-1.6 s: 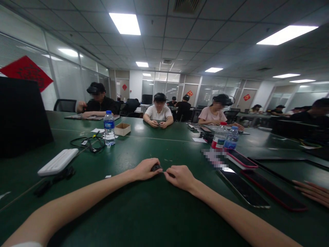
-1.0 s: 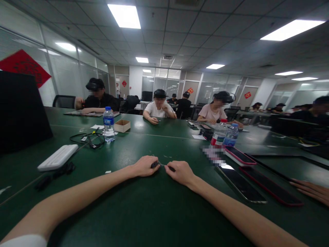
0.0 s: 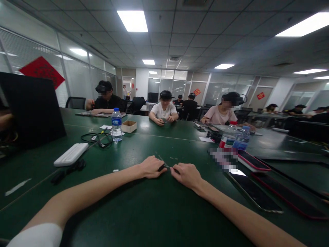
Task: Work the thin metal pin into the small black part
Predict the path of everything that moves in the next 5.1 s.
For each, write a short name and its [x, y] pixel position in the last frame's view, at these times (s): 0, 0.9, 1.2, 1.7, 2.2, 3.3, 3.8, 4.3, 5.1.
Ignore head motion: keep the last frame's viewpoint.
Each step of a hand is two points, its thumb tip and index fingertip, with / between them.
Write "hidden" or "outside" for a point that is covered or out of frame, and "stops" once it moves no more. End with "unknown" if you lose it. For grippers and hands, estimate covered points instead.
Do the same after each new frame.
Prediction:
thin metal pin: [168, 167] [169, 168] [169, 168] [169, 169] [163, 178] [169, 167] stops
right hand: [172, 169]/[175, 172] [173, 170]/[175, 172] [173, 170]/[175, 172] [174, 170]/[175, 172] [169, 177]/[172, 178] [173, 168]/[177, 173] stops

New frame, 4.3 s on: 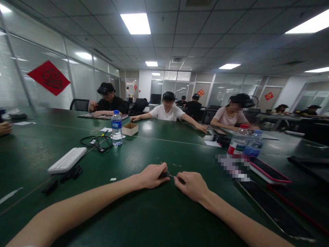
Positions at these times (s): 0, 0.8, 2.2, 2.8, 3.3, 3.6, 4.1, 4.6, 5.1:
thin metal pin: [172, 176] [172, 176] [171, 174] [171, 175] [172, 174] [172, 175] [171, 175] [171, 179] [166, 187]
right hand: [176, 177]/[180, 183] [176, 177]/[180, 183] [175, 177]/[179, 182] [175, 178]/[179, 181] [175, 177]/[179, 182] [176, 177]/[179, 181] [175, 178]/[179, 183] [176, 180]/[181, 184] [173, 188]/[177, 191]

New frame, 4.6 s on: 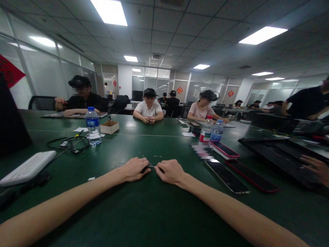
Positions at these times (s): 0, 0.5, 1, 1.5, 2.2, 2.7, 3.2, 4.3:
thin metal pin: [152, 167] [147, 174] [152, 163] stops
small black part: [145, 169] [145, 164] stops
left hand: [151, 169]/[147, 168] [150, 166]/[146, 166] [151, 165]/[146, 162] [149, 165]/[145, 162] [149, 163]/[145, 161] [148, 163]/[145, 160] [149, 164]/[144, 161] [149, 164]/[146, 163]
right hand: [157, 167]/[161, 170] [153, 174]/[158, 176] [155, 164]/[159, 169] stops

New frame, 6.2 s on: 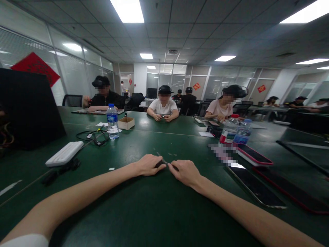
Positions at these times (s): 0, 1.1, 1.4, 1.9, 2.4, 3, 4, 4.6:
thin metal pin: [167, 163] [167, 163] [167, 163] [160, 168] [167, 162] [167, 164] [166, 164] [156, 185]
right hand: [170, 164]/[174, 169] [171, 164]/[175, 169] [170, 165]/[175, 171] [166, 171]/[169, 174] [170, 164]/[175, 170] [170, 165]/[175, 170] [169, 166]/[174, 172] [163, 184]/[169, 185]

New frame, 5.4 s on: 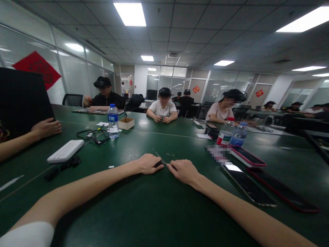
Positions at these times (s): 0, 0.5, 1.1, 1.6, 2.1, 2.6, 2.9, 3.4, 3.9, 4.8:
thin metal pin: [165, 163] [158, 175] [164, 164] [164, 163] [165, 163] [168, 163] [165, 165] [165, 163] [165, 164] [157, 169]
right hand: [169, 166]/[173, 170] [163, 174]/[169, 176] [166, 165]/[172, 170] [167, 165]/[172, 170] [168, 164]/[173, 170] [171, 165]/[175, 168] [169, 168]/[173, 170] [169, 166]/[173, 168] [169, 165]/[173, 168] [161, 171]/[165, 174]

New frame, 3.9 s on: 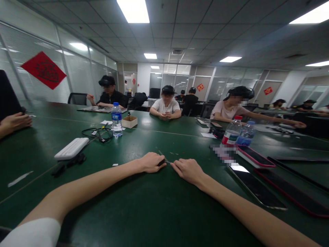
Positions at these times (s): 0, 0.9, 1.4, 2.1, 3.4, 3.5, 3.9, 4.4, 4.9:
thin metal pin: [169, 163] [161, 168] [167, 160] [166, 160] [166, 160] [167, 160] [163, 163] [167, 161] [165, 161]
right hand: [172, 164]/[176, 167] [165, 170]/[168, 172] [170, 163]/[174, 167] [169, 163]/[174, 166] [170, 162]/[174, 166] [170, 162]/[174, 166] [166, 165]/[168, 168] [169, 164]/[174, 167] [168, 163]/[174, 166]

